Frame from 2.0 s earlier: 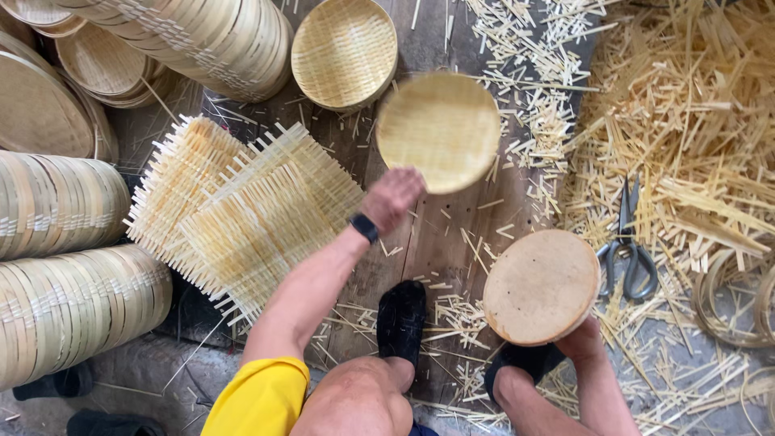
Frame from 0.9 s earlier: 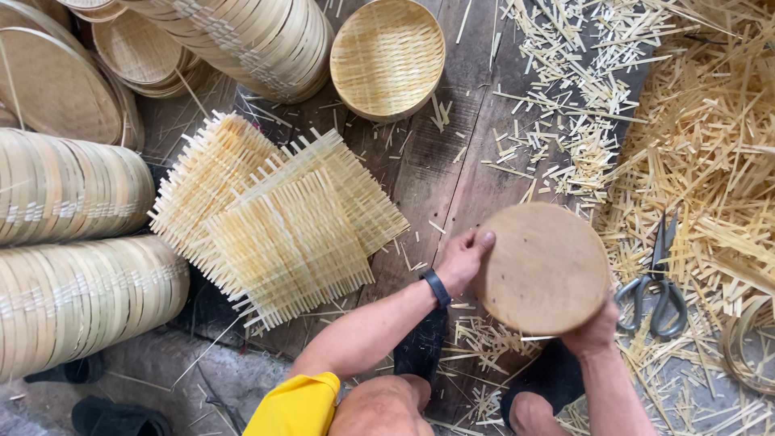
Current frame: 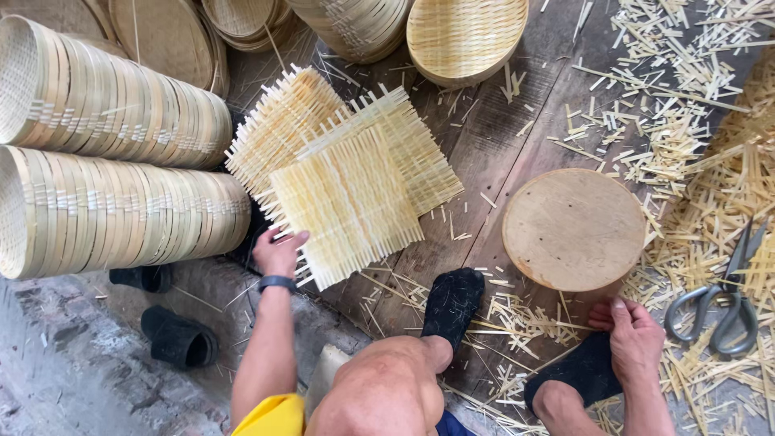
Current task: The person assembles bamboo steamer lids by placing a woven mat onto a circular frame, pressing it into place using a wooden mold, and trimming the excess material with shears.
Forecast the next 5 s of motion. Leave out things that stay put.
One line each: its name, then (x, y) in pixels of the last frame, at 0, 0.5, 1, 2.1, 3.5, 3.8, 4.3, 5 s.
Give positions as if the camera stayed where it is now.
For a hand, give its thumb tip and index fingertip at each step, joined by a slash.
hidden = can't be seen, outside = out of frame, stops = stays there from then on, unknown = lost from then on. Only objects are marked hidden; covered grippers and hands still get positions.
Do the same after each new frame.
woven bamboo mat: (346, 208) (488, 207) (639, 257) (630, 248) (629, 236) (615, 257) stops
left hand: (305, 234)/(281, 228) (393, 203)/(399, 184) (609, 212)/(616, 144) (555, 301)/(615, 268) (560, 296)/(620, 252) (621, 313)/(673, 240) unknown
right hand: (618, 300)/(607, 300) (675, 312)/(712, 285) (667, 293)/(673, 289) (661, 286)/(670, 286) outside outside outside outside

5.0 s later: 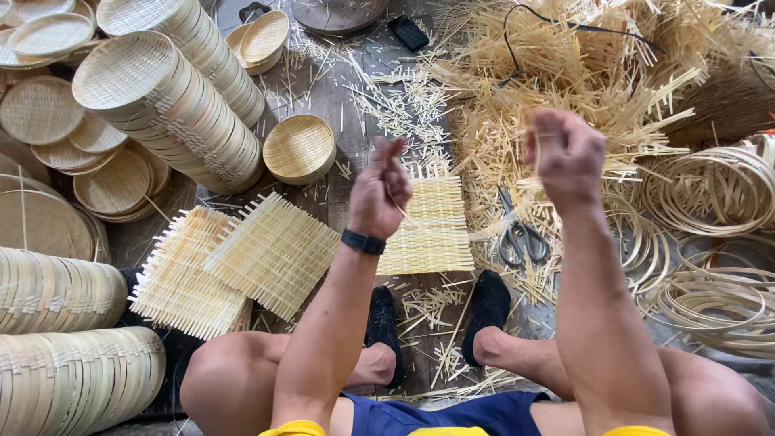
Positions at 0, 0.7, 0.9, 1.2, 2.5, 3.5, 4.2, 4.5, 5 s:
woven bamboo mat: (424, 224) (424, 224) (424, 224) (424, 224) (424, 224) (424, 224) (412, 189) (411, 189) (404, 203)
thin bamboo hoop: (460, 194) (447, 220) (447, 224) (423, 192) (409, 209) (411, 210) (413, 200) (412, 199) (404, 207)
left hand: (385, 144)/(410, 152) (399, 173)/(397, 192) (396, 178)/(385, 196) (362, 171)/(370, 186) (370, 215)/(363, 211) (371, 214)/(366, 214) (402, 164)/(402, 164) (400, 163)/(402, 163) (398, 170)/(400, 173)
right hand: (522, 126)/(512, 128) (500, 169)/(509, 197) (494, 171)/(505, 196) (480, 182)/(470, 188) (448, 202)/(452, 197) (447, 201)/(452, 196) (389, 248)/(386, 212) (389, 240)/(385, 208) (411, 179)/(416, 177)

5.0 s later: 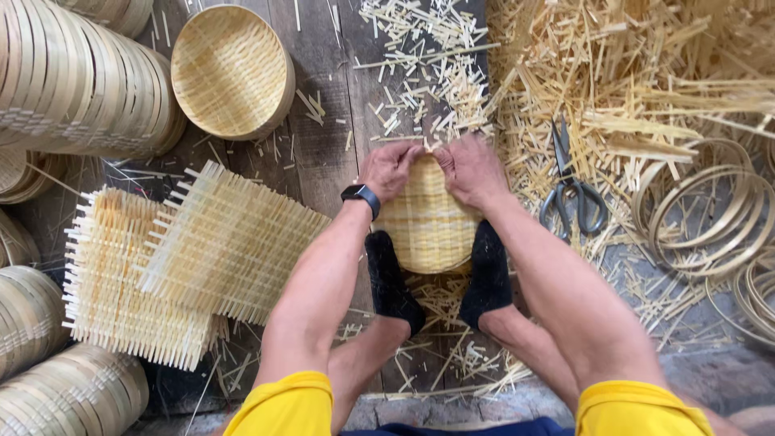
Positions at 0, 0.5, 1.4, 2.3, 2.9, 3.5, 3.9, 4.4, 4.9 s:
round wooden mold: hidden hidden (431, 239) (458, 226) (467, 231) (467, 234) (469, 232) (472, 232) (465, 233)
woven bamboo mat: (427, 212) (429, 205) (435, 197) (428, 217) (433, 226) stops
thin bamboo hoop: (427, 210) (432, 208) (430, 243) (454, 227) (462, 231) stops
metal shears: (568, 185) (568, 185) (554, 195) (522, 218) (528, 206) (526, 204) (524, 198) (515, 199) (499, 193)
left hand: (419, 149)/(423, 148) (435, 169)/(416, 144) (454, 267)/(406, 222) (493, 233)/(449, 192) (486, 254)/(471, 195) (486, 249)/(440, 196) (473, 262)/(468, 197) (485, 257)/(480, 199) (463, 266)/(486, 210)
right hand: (440, 166)/(447, 159) (491, 125)/(475, 147) (546, 233)/(570, 212) (528, 235)/(553, 214) (550, 206)/(561, 198) (538, 218)/(561, 200) (544, 211)/(560, 196) (529, 210)/(549, 194) (521, 208)/(539, 184)

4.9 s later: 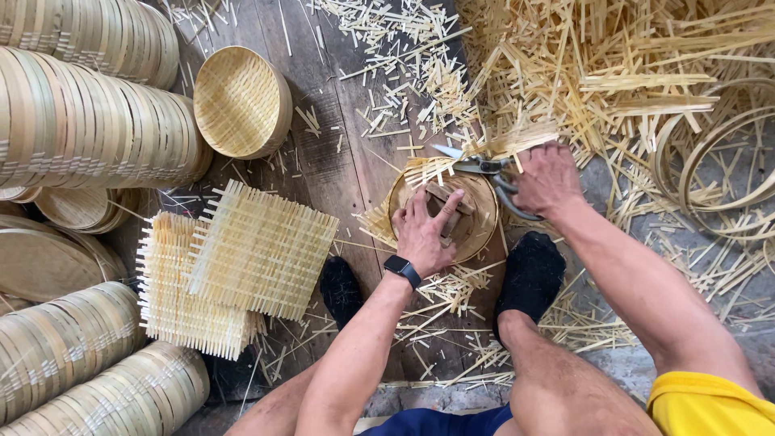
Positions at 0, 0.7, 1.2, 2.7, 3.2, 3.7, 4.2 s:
woven bamboo mat: (442, 213) (440, 210) (447, 215) (442, 220) (446, 221) (451, 218) (453, 224)
metal shears: (492, 170) (512, 178) (498, 176) (502, 179) (506, 174) (594, 147) (591, 146)
left hand: (451, 246)/(460, 190) (470, 233)/(448, 179) (463, 247)/(472, 198) (452, 259)/(470, 205) (444, 239)/(471, 206) (429, 177)/(415, 160) (464, 170)/(453, 164)
right hand: (516, 183)/(535, 155) (534, 183)/(560, 170) (520, 179)/(545, 170) (540, 182)/(557, 186) (539, 177)/(557, 178) (575, 190)/(610, 165) (492, 209)/(498, 204)

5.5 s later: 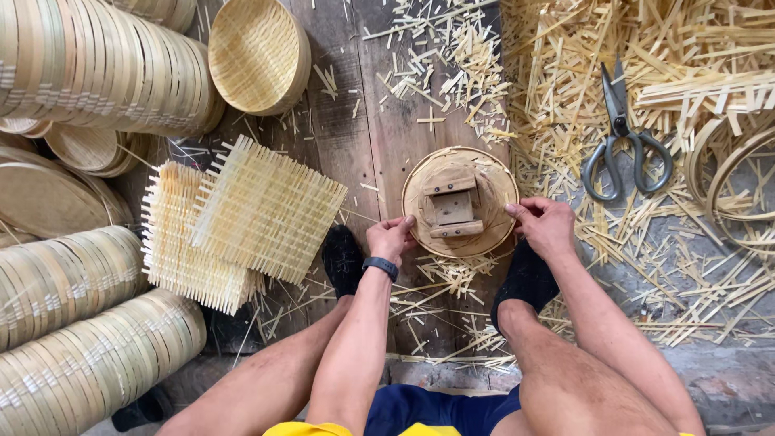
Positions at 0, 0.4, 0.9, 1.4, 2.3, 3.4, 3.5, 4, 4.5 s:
round wooden mold: (457, 203) (454, 186) (455, 185) (462, 181) (533, 236) (545, 219) (538, 219) (435, 188) (437, 177)
woven bamboo mat: (460, 202) (458, 185) (457, 185) (444, 175) (419, 183) (249, 54) (250, 55) (255, 60) (255, 60)
thin bamboo hoop: (460, 202) (458, 185) (457, 185) (447, 175) (419, 183) (250, 55) (251, 55) (255, 60) (255, 60)
left hand: (411, 217)/(407, 220) (429, 230)/(426, 234) (445, 235)/(444, 236) (421, 186)/(414, 164) (478, 192)/(469, 172) (277, 106)/(286, 91) (277, 105)/(284, 89) (395, 174)/(403, 171) (239, 146)/(232, 148)
right hand: (509, 207)/(517, 204) (507, 205)/(512, 200) (504, 206)/(522, 193) (450, 208)/(495, 153) (587, 241)/(552, 223) (603, 223)/(570, 202) (594, 218)/(562, 202) (495, 173)/(470, 171) (459, 140)/(468, 120)

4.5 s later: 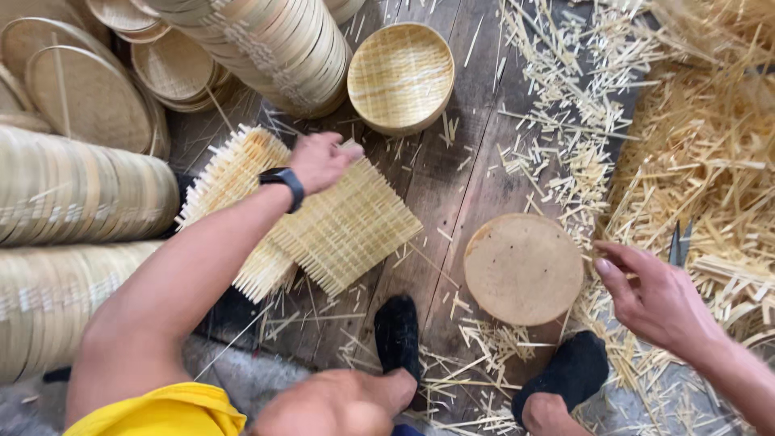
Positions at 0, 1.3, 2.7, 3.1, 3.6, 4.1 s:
woven bamboo mat: (343, 220) (351, 203) (526, 288) (529, 287) (534, 279) (536, 276)
left hand: (360, 150)/(340, 143) (329, 160)/(306, 153) (468, 272)/(463, 262) (494, 307)/(519, 264) (504, 344)/(549, 310) (502, 341)/(554, 305)
right hand: (596, 260)/(598, 242) (505, 133)/(506, 126) (583, 317)/(589, 313) (584, 315)/(591, 313) (660, 333)/(675, 334) outside

